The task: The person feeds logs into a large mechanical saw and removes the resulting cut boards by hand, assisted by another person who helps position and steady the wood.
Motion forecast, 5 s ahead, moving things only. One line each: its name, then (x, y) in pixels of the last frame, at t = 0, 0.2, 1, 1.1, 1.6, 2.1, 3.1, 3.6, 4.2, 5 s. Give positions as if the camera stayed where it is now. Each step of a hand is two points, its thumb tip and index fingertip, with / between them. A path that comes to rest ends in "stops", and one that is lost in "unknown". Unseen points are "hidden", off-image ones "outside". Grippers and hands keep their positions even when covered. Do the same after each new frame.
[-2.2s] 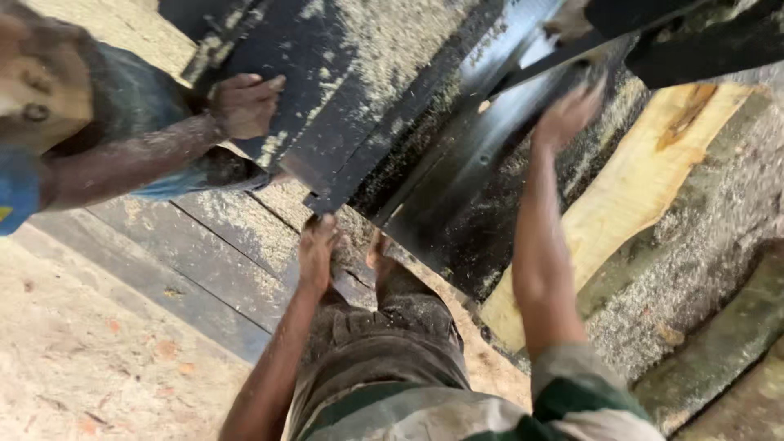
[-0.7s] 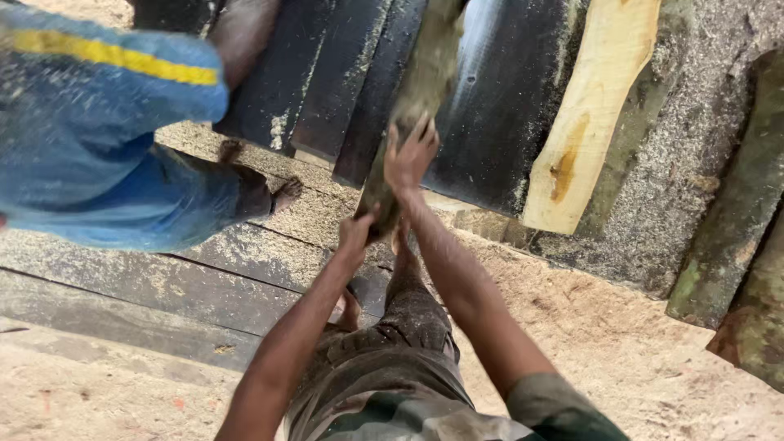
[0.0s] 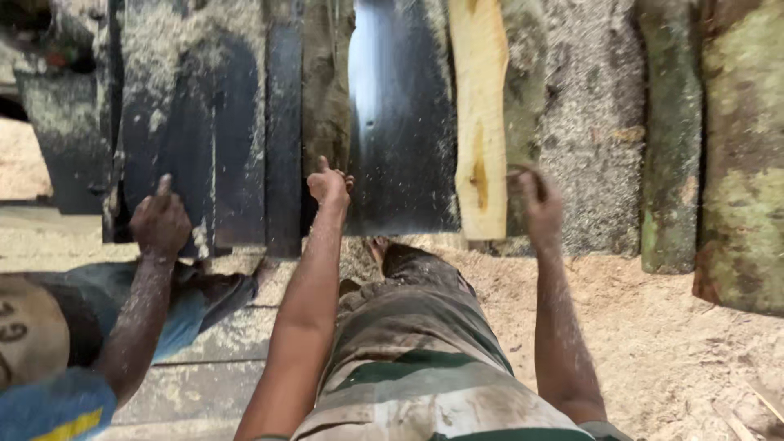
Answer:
narrow bark-covered slab: (326, 92) (328, 72) hidden hidden hidden hidden hidden hidden hidden hidden
green-barked log with a sawn yellow face: (496, 116) (496, 116) (392, 223) (377, 218) (365, 205) (356, 149) (348, 88) (344, 87) (334, 51) (488, 103)
black metal saw guide fence: (284, 135) (284, 135) (284, 135) (284, 135) (284, 135) (284, 135) (284, 135) (284, 135) (284, 135) (263, 184)
left hand: (322, 158)/(338, 176) (322, 141)/(336, 160) (355, 302)/(366, 296) (335, 315)/(332, 311) (335, 296)/(352, 293) (366, 257)/(323, 232) (341, 226)/(325, 180) (331, 202)/(320, 158) (328, 153)/(309, 134) (287, 281)/(257, 288)
right hand: (521, 179)/(517, 170) (533, 144)/(532, 146) (409, 268)/(435, 239) (399, 279)/(422, 252) (386, 263)/(398, 242) (359, 229)/(396, 201) (370, 174)/(395, 158) (359, 144)/(382, 131) (363, 87)/(388, 78) (283, 209)/(298, 183)

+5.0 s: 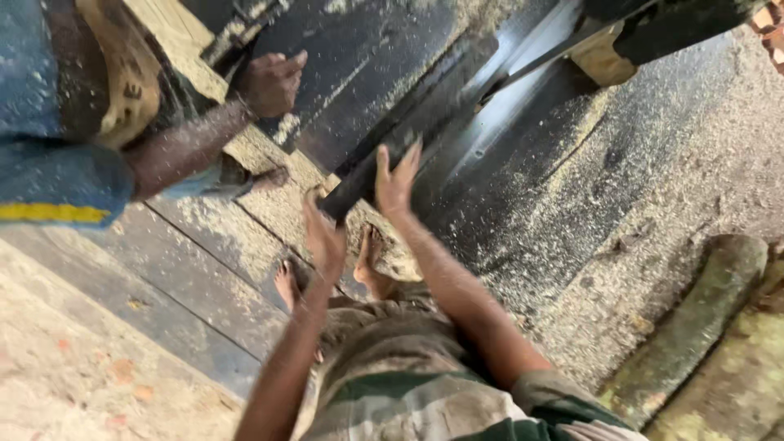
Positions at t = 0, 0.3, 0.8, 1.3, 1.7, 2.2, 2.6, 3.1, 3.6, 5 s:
split log piece with knotty bark: hidden hidden (611, 180) (574, 185) (455, 204) (469, 169) (498, 150) (511, 130) (578, 73) (442, 173)
black metal saw guide fence: (410, 123) (395, 113) (436, 109) (436, 109) (436, 109) (436, 109) (436, 109) (436, 109) (467, 84) (445, 129)
left hand: (338, 208)/(310, 192) (336, 222)/(301, 205) (359, 255)/(345, 236) (366, 284)/(360, 261) (359, 287)/(352, 281) (389, 239)/(382, 244) (419, 210)/(407, 219) (302, 254)/(300, 258) (335, 172)/(340, 175) (336, 251)/(341, 257)
right hand: (388, 148)/(413, 138) (401, 159)/(411, 136) (533, 218)/(603, 221) (525, 223)/(563, 209) (384, 281)/(428, 272) (427, 221)/(457, 218) (476, 182)/(502, 178) (500, 146)/(524, 143) (495, 140)/(516, 138) (404, 201)/(444, 203)

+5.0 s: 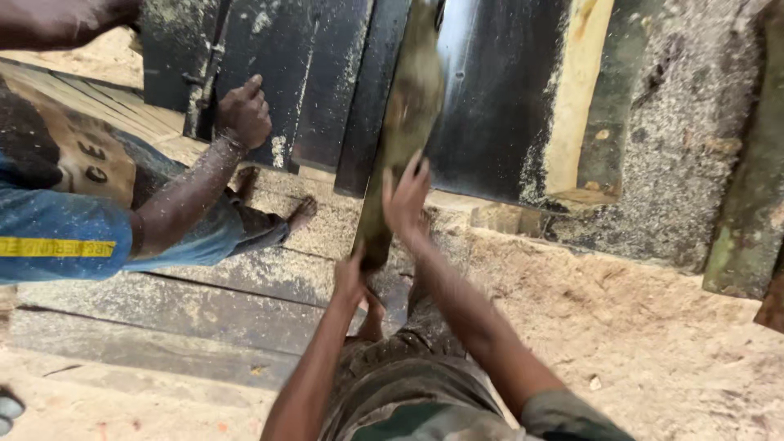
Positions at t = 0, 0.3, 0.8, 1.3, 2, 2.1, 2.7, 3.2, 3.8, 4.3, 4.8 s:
green-barked log with a sawn yellow face: (597, 92) (597, 92) (597, 92) (577, 125) (481, 146) (468, 149) (472, 145) (427, 155) (406, 112) (411, 55) (437, 37)
split log piece with knotty bark: (404, 129) (406, 89) (406, 87) (426, 16) hidden hidden hidden hidden hidden hidden hidden
black metal saw guide fence: (371, 86) (371, 86) (371, 86) (371, 86) (371, 86) (357, 77) (354, 61) (365, 63) stops
left hand: (361, 244)/(370, 248) (368, 209)/(380, 226) (372, 183)/(380, 205) (417, 178)/(403, 159) (362, 200)/(358, 202) (321, 191)/(321, 186) (362, 162)/(311, 181) (372, 246)/(348, 254) (391, 219)/(346, 194) (421, 179)/(368, 122) (424, 132)/(387, 84)
right hand: (387, 171)/(421, 153) (391, 121)/(425, 103) (570, 209)/(571, 160) (564, 143)/(632, 110) (433, 207)/(501, 179) (434, 217)/(494, 184) (487, 185)/(488, 170) (448, 207)/(446, 198) (428, 162)/(434, 163) (381, 124)/(421, 113) (427, 99)/(439, 87)

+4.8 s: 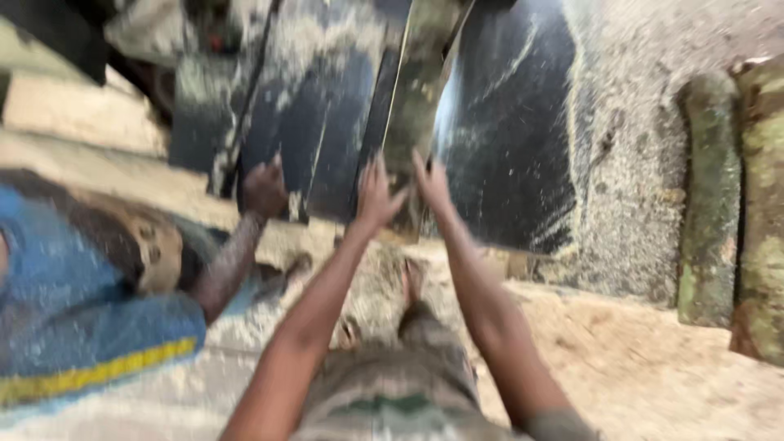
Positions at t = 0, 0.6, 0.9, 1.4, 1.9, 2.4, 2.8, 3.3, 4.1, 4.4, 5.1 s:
green-barked log with a sawn yellow face: (416, 104) (409, 84) (409, 82) (395, 84) (384, 44) (606, 145) (606, 145) (606, 145) (606, 145) (606, 145) (494, 128)
black metal saw guide fence: (374, 129) (374, 129) (374, 129) (374, 129) (374, 129) (374, 129) (374, 129) (374, 129) (374, 129) (374, 129) (350, 129)
left hand: (413, 181)/(378, 143) (372, 154)/(366, 152) (375, 144)/(368, 143) (376, 113)/(365, 110) (373, 40)/(366, 42) (389, 190)/(384, 173) (419, 255)/(401, 228) (449, 219)/(459, 205) (571, 258)/(556, 215) (405, 243)/(390, 227) (306, 204)/(326, 212)
right hand: (414, 152)/(425, 141) (419, 176)/(427, 166) (422, 168)/(429, 155) (462, 158)/(449, 149) (477, 198)/(487, 177) (458, 216)/(480, 189) (514, 225)/(536, 200) (532, 221)/(533, 220) (511, 266)/(503, 265) (560, 255)/(562, 248) (463, 172)/(512, 144)

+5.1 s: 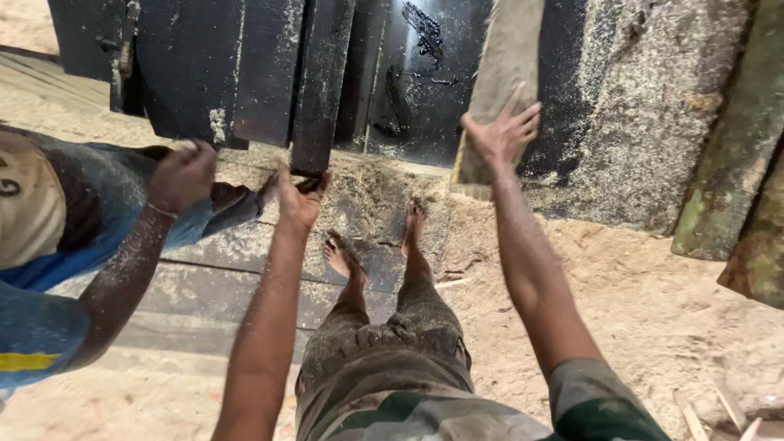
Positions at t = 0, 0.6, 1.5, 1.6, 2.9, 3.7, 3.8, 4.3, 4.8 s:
green-barked log with a sawn yellow face: (502, 86) (322, 119) outside (353, 7) outside hidden hidden hidden hidden
thick curved yellow-green mossy log: (760, 239) (760, 239) (760, 239) (760, 239) (764, 170) (560, 103) (530, 102) (473, 83) (419, 144)
black metal saw guide fence: (323, 74) (297, 63) stops
left hand: (281, 161)/(307, 166) (358, 229)/(358, 237) (346, 16)/(362, 38) (368, 51)/(380, 67) (450, 230)/(446, 226) (507, 224)/(511, 229) (477, 212)/(490, 222) (488, 234)/(415, 209) (386, 250)/(418, 242)
right hand: (467, 120)/(528, 88) (364, 184)/(398, 156) (507, 227)/(510, 217) (553, 262)/(556, 258) (702, 275)/(724, 301) (563, 250)/(578, 218) (551, 238)/(524, 230) (476, 197)/(441, 211) (442, 282)/(463, 256)

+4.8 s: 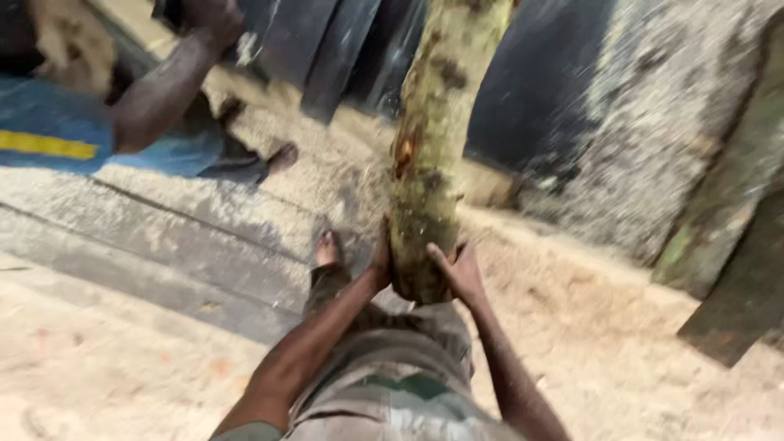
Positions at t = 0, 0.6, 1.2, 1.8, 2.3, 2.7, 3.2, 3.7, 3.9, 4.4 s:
thick curved yellow-green mossy log: (435, 129) (404, 162) (425, 122) (471, 52) (511, 6) (510, 11) outside outside outside outside
left hand: (381, 221)/(411, 224) (349, 261)/(379, 265) (366, 226)/(392, 233) (410, 159)/(437, 179) (501, 152)/(442, 125) (508, 134)/(437, 110) (498, 108)/(502, 118) (525, 20)/(512, 39) (474, 186)/(464, 176) (299, 298)/(295, 303)
right hand: (430, 254)/(451, 240) (385, 291)/(417, 263) (405, 258)/(431, 231) (449, 184)/(472, 162) (494, 112)/(509, 99) (506, 97)/(507, 92) (512, 96)/(516, 97) outside outside (600, 70)/(617, 62)

